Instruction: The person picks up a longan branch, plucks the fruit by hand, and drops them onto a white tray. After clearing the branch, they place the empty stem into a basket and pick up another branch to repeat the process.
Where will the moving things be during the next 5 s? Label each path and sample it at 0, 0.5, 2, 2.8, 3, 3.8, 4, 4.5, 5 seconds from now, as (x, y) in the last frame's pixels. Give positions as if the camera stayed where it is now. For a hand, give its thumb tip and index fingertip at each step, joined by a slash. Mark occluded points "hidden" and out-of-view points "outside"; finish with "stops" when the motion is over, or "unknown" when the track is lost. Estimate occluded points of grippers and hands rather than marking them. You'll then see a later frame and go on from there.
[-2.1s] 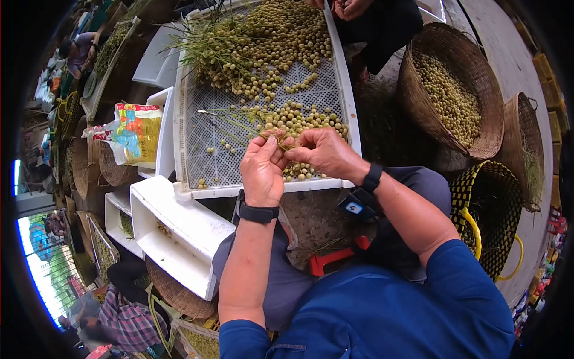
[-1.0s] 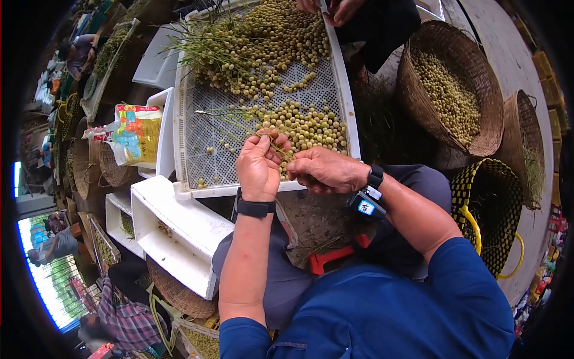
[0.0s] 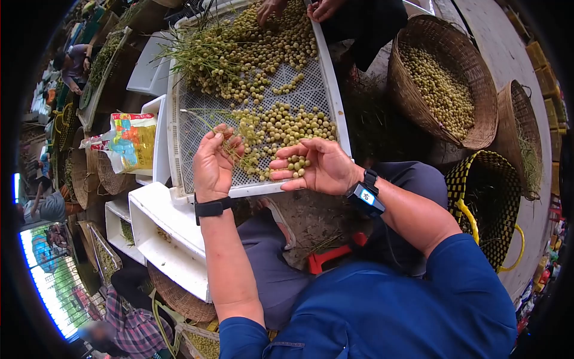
longan branch with fruit: (237, 139) (255, 135) (273, 125) (273, 125) (273, 125) (273, 125) (273, 125) (284, 130) (290, 136)
left hand: (219, 134)/(224, 127) (255, 144)/(260, 135) (286, 146)/(291, 144) (257, 154)/(261, 148) (252, 160)/(260, 153) (255, 147)/(228, 131) (234, 145)/(204, 134) (278, 152)/(279, 153) (279, 150)/(278, 154)
right hand: (303, 139)/(279, 154) (301, 141)/(289, 145) (204, 209)/(209, 209) (292, 135)/(295, 118) (274, 123)/(275, 103) (264, 124)/(269, 129) (264, 127)/(271, 131) (272, 136)/(270, 112) (275, 143)/(273, 118)

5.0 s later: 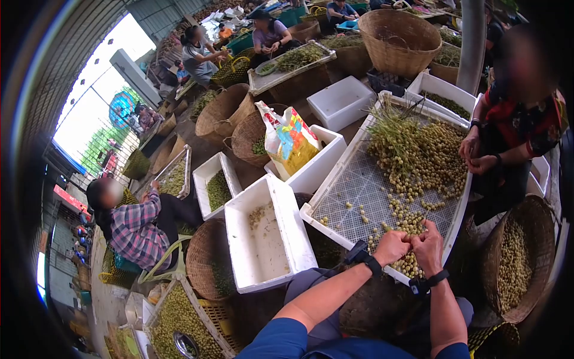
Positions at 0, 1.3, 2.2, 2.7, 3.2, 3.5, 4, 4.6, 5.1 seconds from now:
longan branch with fruit: (410, 239) (388, 233) (385, 242) (383, 241) (384, 242) (381, 237) (385, 239) (379, 234) (394, 239)
left hand: (411, 243)/(407, 245) (406, 217)/(407, 222) (412, 234)/(410, 237) (415, 229)/(409, 232) (408, 224)/(406, 231) (401, 213)/(402, 219) (406, 217)/(409, 224) (395, 206)/(398, 213) (406, 218)/(407, 224)
right hand: (416, 238)/(424, 222) (423, 232)/(420, 230) (426, 231)/(415, 225) (417, 230)/(412, 231) (431, 227)/(427, 225) (431, 232)/(427, 232) (423, 235)/(419, 243) (434, 231)/(426, 234) (418, 233)/(413, 235)

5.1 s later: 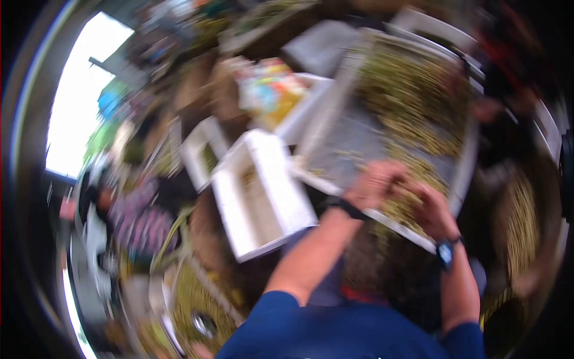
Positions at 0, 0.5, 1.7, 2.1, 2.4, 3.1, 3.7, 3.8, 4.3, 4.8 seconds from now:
longan branch with fruit: (395, 190) (390, 183) (389, 182) (399, 185) (387, 179) (393, 182) (381, 171) (371, 166) (346, 158) (376, 181)
handful of small green longans: hidden hidden (428, 205) hidden hidden hidden (427, 214) (433, 199) (332, 212) hidden
left hand: (404, 168)/(406, 175) (387, 160)/(390, 163) (370, 139)/(377, 146) (385, 149)/(393, 156) (365, 138)/(373, 143) (367, 140)/(374, 144) (360, 136)/(366, 141) (350, 131)/(356, 137) (320, 122)/(328, 127) (361, 137)/(367, 146)
right hand: (421, 185)/(415, 187) (426, 178)/(426, 181) (432, 196)/(422, 197) (410, 197)/(410, 209) (423, 205)/(416, 204) (412, 201)/(410, 207) (429, 199)/(426, 203) (438, 193)/(431, 193) (335, 206)/(333, 206) (410, 188)/(401, 181)

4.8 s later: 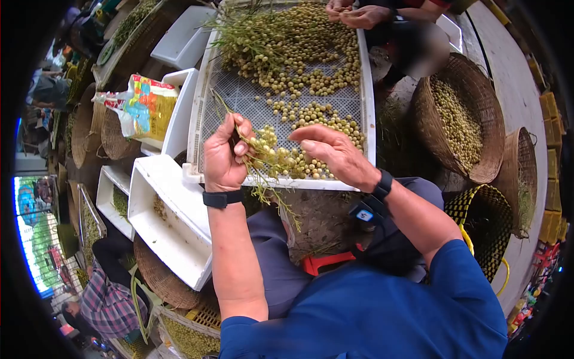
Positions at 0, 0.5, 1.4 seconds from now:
longan branch with fruit: (265, 154) (294, 143) (306, 152)
left hand: (226, 115)/(237, 121) (289, 123)/(291, 127) (304, 130)/(301, 132)
right hand: (307, 144)/(295, 140) (303, 150)/(301, 150) (323, 134)/(321, 134)

